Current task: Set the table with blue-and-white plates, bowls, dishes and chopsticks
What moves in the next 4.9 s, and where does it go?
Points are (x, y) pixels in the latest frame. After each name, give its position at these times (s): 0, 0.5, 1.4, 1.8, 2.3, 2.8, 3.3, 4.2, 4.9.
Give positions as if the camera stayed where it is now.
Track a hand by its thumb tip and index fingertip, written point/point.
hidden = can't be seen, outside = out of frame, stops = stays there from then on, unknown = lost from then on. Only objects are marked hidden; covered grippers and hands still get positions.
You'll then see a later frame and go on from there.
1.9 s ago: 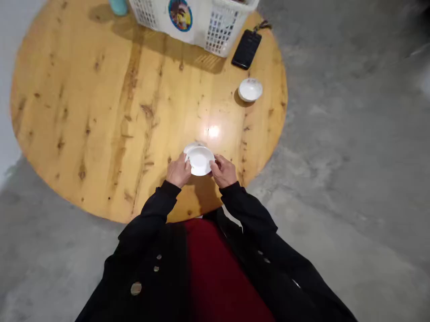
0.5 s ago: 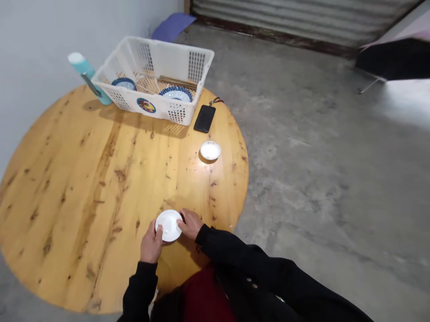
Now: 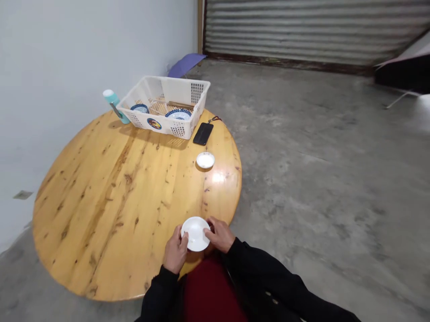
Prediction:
small white dish: (196, 233) (220, 254) (267, 184) (235, 165) (211, 157) (207, 162) (207, 164) (238, 137) (180, 86)
left hand: (188, 232)/(189, 229) (208, 249)/(210, 244) (259, 183)/(255, 182) (227, 165)/(225, 169) (206, 162)/(204, 164) (203, 165)/(198, 166) (201, 166)/(200, 169) (232, 138)/(225, 142) (182, 76)/(181, 88)
right hand: (206, 230)/(205, 228) (229, 253)/(227, 250) (273, 179)/(267, 180) (240, 160)/(237, 162) (216, 154)/(213, 155) (210, 156)/(205, 156) (209, 158)/(207, 159) (238, 132)/(236, 135) (181, 87)/(181, 90)

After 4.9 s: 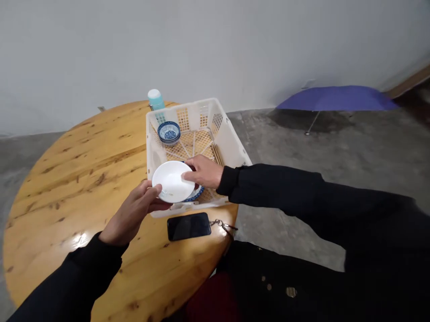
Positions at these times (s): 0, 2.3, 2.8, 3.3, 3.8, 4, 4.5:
small white dish: (173, 182) (201, 133) stops
left hand: (165, 186)/(168, 187) (184, 128)/(185, 131) (107, 236)/(116, 229) outside/(177, 306) (209, 321)/(209, 306) (222, 320)/(219, 307) outside/(196, 315)
right hand: (184, 177)/(183, 180) (204, 118)/(204, 118) (279, 200)/(276, 193) (233, 294)/(230, 282) (271, 295)/(264, 283) (272, 295)/(263, 285) (246, 294)/(240, 286)

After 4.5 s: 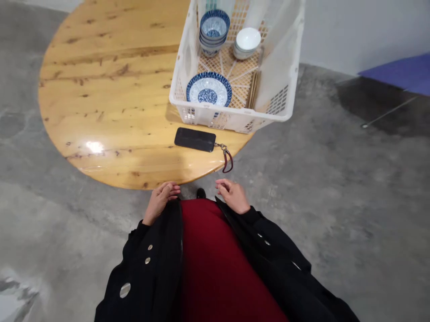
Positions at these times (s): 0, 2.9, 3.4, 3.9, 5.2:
blue-and-white patterned plate: (208, 93) (235, 69) (178, 163) (104, 223) (74, 148)
right hand: (218, 189)/(215, 187) (241, 50)/(238, 50) (175, 153)/(177, 145) (99, 218)/(111, 206) (79, 146)/(91, 149)

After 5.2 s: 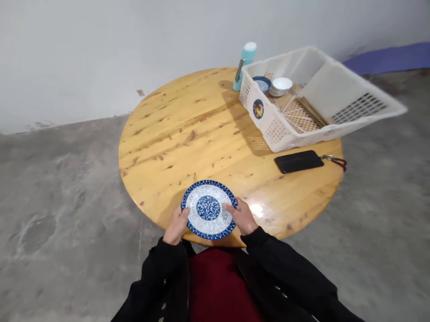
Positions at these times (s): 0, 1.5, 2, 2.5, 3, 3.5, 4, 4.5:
blue-and-white patterned plate: (209, 209) (193, 136) (193, 131) (194, 130) (195, 125) (203, 111) (211, 189) (217, 183)
right hand: (223, 203)/(224, 203) (201, 139)/(202, 140) unknown

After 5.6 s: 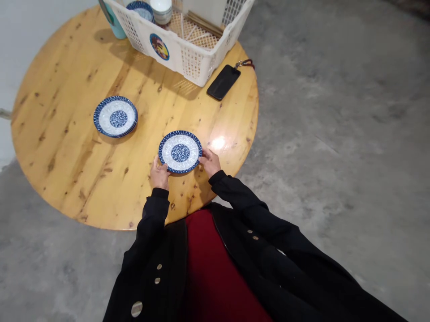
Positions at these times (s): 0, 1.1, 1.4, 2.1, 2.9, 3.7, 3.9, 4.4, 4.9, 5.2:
left hand: (168, 164)/(160, 155) (177, 164)/(175, 167) (178, 163)/(175, 167) (176, 165)/(176, 167) (151, 193)/(152, 194) (165, 221)/(165, 219) (144, 242)/(146, 236) (117, 271)/(123, 261) (89, 244)/(96, 239) (82, 223)/(89, 220)
right hand: (199, 159)/(196, 149) (226, 173)/(226, 170) (228, 176)/(228, 173) (220, 177)/(220, 174) (233, 182)/(231, 180) (219, 200)/(217, 197) (193, 221)/(192, 218) (173, 223)/(175, 223) (186, 175)/(184, 179) (184, 169)/(184, 172)

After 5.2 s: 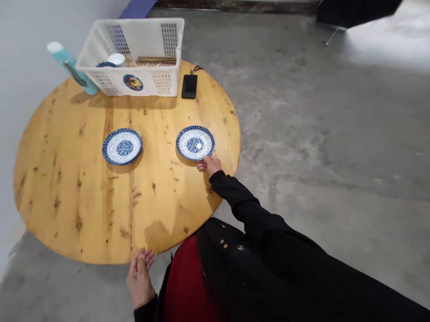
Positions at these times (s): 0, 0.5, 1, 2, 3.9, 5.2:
blue-and-white patterned plate: (196, 143) (196, 142) (196, 142) (195, 143) (182, 143) (182, 143)
blue-and-white patterned plate: (122, 147) (122, 147) (122, 147) (122, 147) (122, 147) (113, 140)
left hand: (142, 253)/(144, 251) (137, 232)/(139, 232) (121, 227)/(124, 227) (120, 205)/(122, 206) (109, 167)/(107, 166) unknown
right hand: (202, 156)/(204, 158) (203, 157)/(203, 159) (204, 155)/(204, 155) (201, 157)/(203, 156) (164, 158)/(162, 156) (138, 151)/(139, 143)

